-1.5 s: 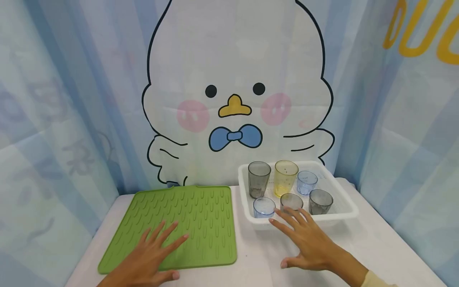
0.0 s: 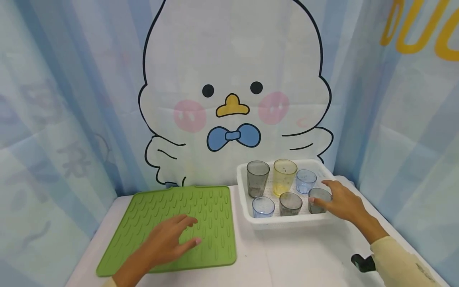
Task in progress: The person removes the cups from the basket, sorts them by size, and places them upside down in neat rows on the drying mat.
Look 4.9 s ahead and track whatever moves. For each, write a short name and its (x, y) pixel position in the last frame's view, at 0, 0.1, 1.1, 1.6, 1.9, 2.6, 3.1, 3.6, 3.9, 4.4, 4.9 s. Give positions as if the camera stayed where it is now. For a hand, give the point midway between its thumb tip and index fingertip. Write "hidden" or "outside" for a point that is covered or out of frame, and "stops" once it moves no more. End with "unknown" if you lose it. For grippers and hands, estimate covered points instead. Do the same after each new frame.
small gray translucent cup: (319, 200) (319, 200) (316, 201) (315, 200) (314, 197) (292, 209) (277, 225) (271, 231) (268, 232) (262, 233) (264, 236)
left hand: (201, 230) (204, 229) (241, 208) (257, 205) (264, 201) (272, 203) (272, 225) (268, 231) (267, 232) (260, 230) (254, 233)
right hand: (316, 191) (317, 191) (320, 201) (317, 199) (315, 195) (293, 208) (278, 226) (271, 231) (262, 240) (261, 243) (269, 240)

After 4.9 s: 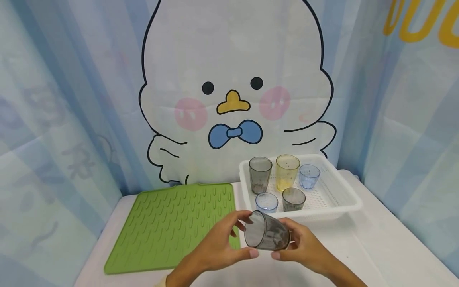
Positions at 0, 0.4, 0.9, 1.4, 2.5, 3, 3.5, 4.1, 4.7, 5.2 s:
small gray translucent cup: (267, 232) (266, 235) (258, 237) (249, 236) (236, 229) (219, 221) (194, 211) (172, 201) (161, 196) (158, 194)
left hand: (257, 229) (254, 235) (251, 242) (241, 246) (167, 249) (142, 254) (128, 260) (123, 261) stops
right hand: (272, 236) (272, 234) (267, 230) (256, 226) (238, 221) (220, 214) (195, 203) (171, 194) (163, 187) (159, 186)

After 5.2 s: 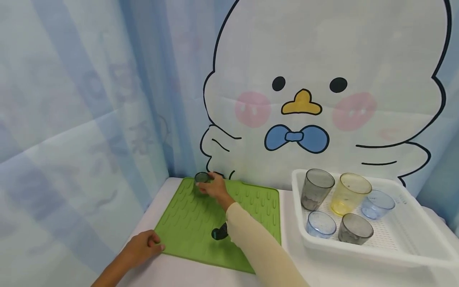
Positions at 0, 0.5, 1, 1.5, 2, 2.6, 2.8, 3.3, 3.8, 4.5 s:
left hand: (164, 244) (164, 244) (166, 243) (168, 244) (172, 244) stops
right hand: (204, 177) (203, 177) (209, 175) (213, 174) (229, 185) (270, 214) (287, 221) (334, 221) (359, 208) (355, 228)

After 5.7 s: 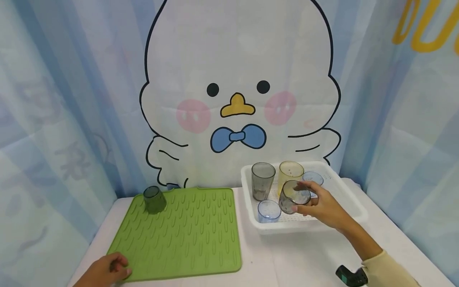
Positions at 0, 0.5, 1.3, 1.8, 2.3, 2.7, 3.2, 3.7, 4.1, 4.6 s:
small gray translucent cup: (294, 197) (275, 208) (243, 243) (234, 256) (230, 262) (230, 265) (230, 263) stops
left hand: (135, 265) (159, 254) (211, 248) (230, 253) (231, 259) (231, 261) (232, 260) (230, 258) (224, 254) (220, 253)
right hand: (295, 194) (276, 207) (244, 241) (235, 255) (232, 262) (236, 262) (230, 270) (226, 270) (234, 267) (239, 258)

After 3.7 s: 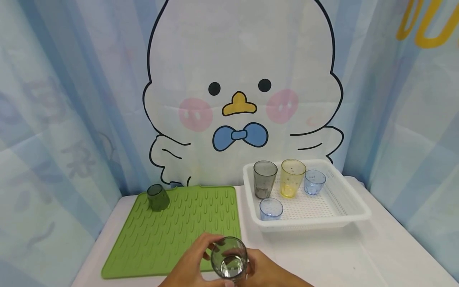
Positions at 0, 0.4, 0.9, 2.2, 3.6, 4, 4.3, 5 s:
small gray translucent cup: (229, 258) (229, 256) (231, 256) (222, 259) (210, 231) (192, 218) (184, 208) (181, 198)
left hand: (231, 254) (226, 250) (221, 250) (216, 261) (125, 268) (120, 268) stops
right hand: (227, 267) (236, 263) (240, 255) (226, 249) (212, 220) (193, 208) (184, 200) (183, 190)

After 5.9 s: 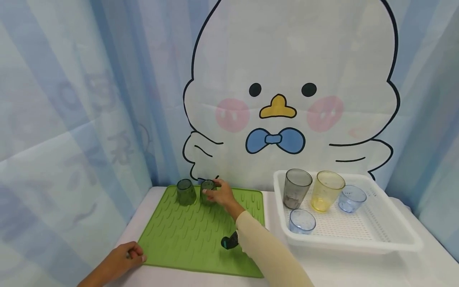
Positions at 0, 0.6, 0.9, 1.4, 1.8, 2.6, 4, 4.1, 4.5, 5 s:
small blue translucent cup: (302, 222) (302, 222) (302, 222) (302, 222) (302, 222) (302, 222) (305, 221) (306, 220) (319, 208) (307, 221)
left hand: (147, 255) (148, 254) (148, 254) (149, 255) (148, 256) (149, 257) (150, 257) (151, 256) (161, 247) (193, 249)
right hand: (210, 184) (212, 185) (215, 185) (217, 190) (233, 209) (304, 203) (306, 220) (307, 217) (320, 207) (310, 220)

